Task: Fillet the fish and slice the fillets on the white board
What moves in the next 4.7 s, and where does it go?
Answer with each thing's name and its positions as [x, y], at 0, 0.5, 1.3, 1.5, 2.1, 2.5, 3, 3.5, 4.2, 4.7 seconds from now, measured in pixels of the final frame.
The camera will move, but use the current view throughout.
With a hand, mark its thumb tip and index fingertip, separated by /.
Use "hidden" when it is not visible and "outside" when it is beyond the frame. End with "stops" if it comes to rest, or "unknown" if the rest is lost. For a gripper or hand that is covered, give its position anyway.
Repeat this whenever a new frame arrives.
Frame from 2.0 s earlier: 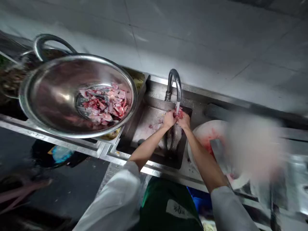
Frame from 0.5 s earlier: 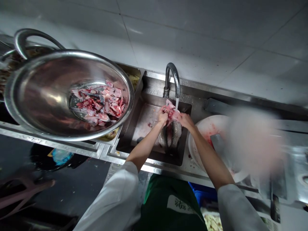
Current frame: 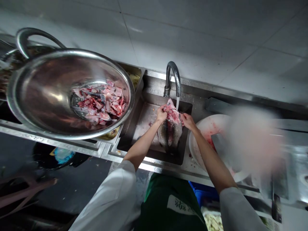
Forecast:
pink split fish head: [172, 113] [175, 120] [171, 119] [169, 119] [173, 118] [171, 119] [169, 120] [165, 121] [166, 122] [167, 118]
left hand: [170, 109]/[169, 106] [175, 113]/[174, 110] [175, 120]/[175, 112] [174, 120]/[174, 112] [173, 118]/[173, 112] [171, 121]/[173, 115] [167, 121]/[167, 116] [166, 121]/[167, 117] [165, 123]/[169, 119] [165, 119]/[168, 114]
right hand: [178, 114]/[179, 119] [175, 111]/[175, 115] [176, 118]/[175, 119] [174, 118]/[174, 118] [176, 112]/[173, 115] [178, 116]/[176, 112] [177, 112]/[176, 111] [169, 120]/[167, 118] [170, 124]/[169, 126] [169, 120]/[167, 119]

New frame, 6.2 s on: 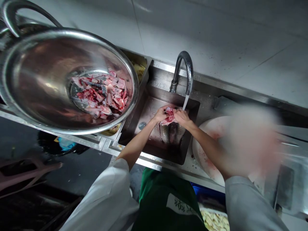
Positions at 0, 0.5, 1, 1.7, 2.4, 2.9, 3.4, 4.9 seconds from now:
pink split fish head: [169, 116] [171, 118] [165, 120] [175, 120] [211, 152] [214, 150] stops
bloody split fish head: hidden hidden hidden [247, 168] [253, 172] [264, 171] [189, 116] [179, 111]
left hand: [169, 116]/[171, 111] [171, 119]/[172, 114] [163, 120]/[164, 115] [173, 121]/[172, 114] [202, 143]/[205, 137] [208, 139]/[207, 135] [187, 113]/[186, 112] [175, 113]/[177, 107]
right hand: [176, 114]/[174, 113] [177, 113]/[176, 117] [189, 103]/[187, 107] unknown

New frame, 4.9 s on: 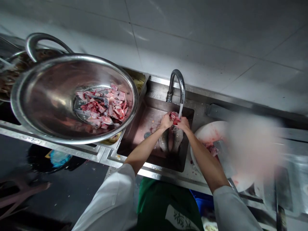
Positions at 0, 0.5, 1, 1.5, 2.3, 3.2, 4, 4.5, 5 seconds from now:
pink split fish head: [211, 150] [211, 150] [211, 150] [211, 150] [211, 150] [211, 150] [211, 150] [213, 157] [212, 165]
bloody split fish head: [175, 119] [177, 119] [176, 121] [177, 121] [177, 121] [167, 130] [169, 131] stops
steel cleaver: [222, 153] [222, 153] [222, 153] [222, 153] [222, 153] [221, 157] [220, 157] [228, 159] [211, 145]
right hand: [175, 122]/[175, 121] [180, 122]/[181, 120] [178, 121]/[181, 122] [176, 123]/[178, 123] [176, 125]/[177, 122] [223, 181]/[227, 175] [223, 181]/[225, 173] [231, 178]/[227, 179] [210, 167]/[207, 164]

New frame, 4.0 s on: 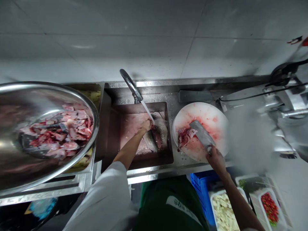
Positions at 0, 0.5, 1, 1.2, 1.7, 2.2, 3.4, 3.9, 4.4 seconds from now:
pink split fish head: [186, 137] [188, 137] [189, 145] [190, 145] [185, 143] [189, 141] [131, 177] [121, 174] [188, 148]
steel cleaver: [202, 134] [208, 133] [190, 129] [192, 127] [191, 124] [200, 119] [223, 139] [159, 142] [220, 132]
right hand: [209, 153]/[209, 146] [213, 149]/[211, 151] [192, 146]/[190, 145] [194, 143]/[193, 141] [192, 137]/[191, 137] [201, 132]/[199, 132] [219, 152]/[217, 150] [165, 163]/[162, 162] [219, 146]/[216, 146]

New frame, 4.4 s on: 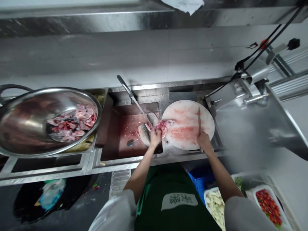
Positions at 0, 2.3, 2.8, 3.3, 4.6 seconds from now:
pink split fish head: [163, 127] [172, 132] [176, 127] [175, 127] [169, 126]
steel cleaver: [199, 121] [175, 120] [184, 116] [185, 116] [180, 120]
left hand: [159, 129]/[159, 128] [170, 134]/[168, 131] [175, 133]/[173, 128] [173, 133]/[171, 131] [169, 127]/[168, 126]
right hand: [200, 134]/[199, 135] [177, 131]/[176, 134] [187, 127]/[186, 128] [185, 128]/[184, 129] [186, 131]/[185, 130]

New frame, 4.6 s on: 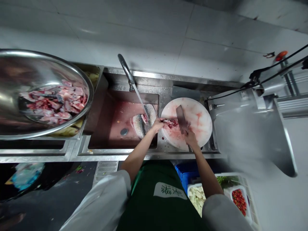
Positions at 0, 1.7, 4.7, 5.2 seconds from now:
pink split fish head: [170, 123] [179, 125] [193, 123] [185, 107]
steel cleaver: [181, 119] [185, 118] [179, 131] [190, 128]
left hand: [169, 125]/[168, 122] [97, 228]/[100, 223] [197, 122]/[202, 122] [188, 113]/[190, 111]
right hand: [185, 131]/[184, 130] [186, 127]/[186, 128] [180, 140]/[177, 133] [193, 141]/[191, 140]

